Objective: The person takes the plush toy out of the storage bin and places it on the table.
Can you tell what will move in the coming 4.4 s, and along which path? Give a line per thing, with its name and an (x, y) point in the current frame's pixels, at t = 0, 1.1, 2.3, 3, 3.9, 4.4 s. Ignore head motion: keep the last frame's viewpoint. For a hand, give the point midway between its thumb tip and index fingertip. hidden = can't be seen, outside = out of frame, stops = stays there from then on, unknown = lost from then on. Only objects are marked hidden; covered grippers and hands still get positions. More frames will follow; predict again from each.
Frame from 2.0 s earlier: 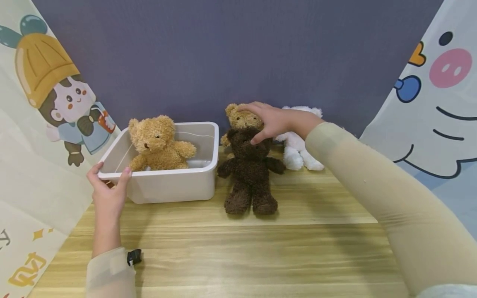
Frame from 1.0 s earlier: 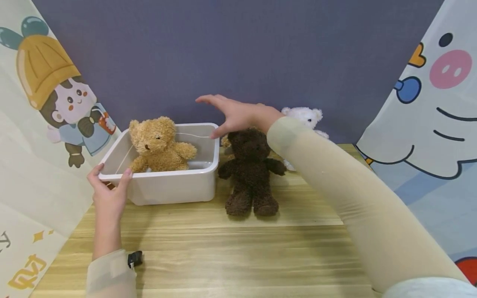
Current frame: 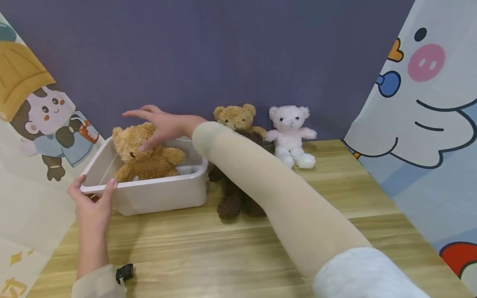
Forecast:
golden tan teddy bear: (145, 161) (146, 164) (144, 165) (142, 153) (154, 116) (159, 109)
right hand: (127, 133) (132, 157) (133, 169) (132, 135) (159, 85) (179, 79)

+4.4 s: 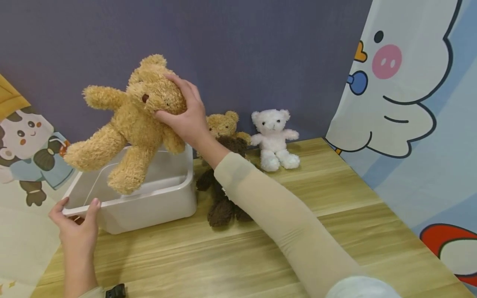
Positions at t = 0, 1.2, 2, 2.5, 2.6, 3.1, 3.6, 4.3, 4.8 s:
golden tan teddy bear: (139, 122) (167, 147) (201, 148) (243, 142) (244, 142) (277, 132) (278, 131) (264, 165) (265, 167)
left hand: (77, 201) (77, 202) (57, 202) (57, 203) (39, 222) stops
right hand: (158, 92) (213, 137) (248, 141) (291, 144) (290, 142) (322, 138) (313, 127) (279, 149) (283, 148)

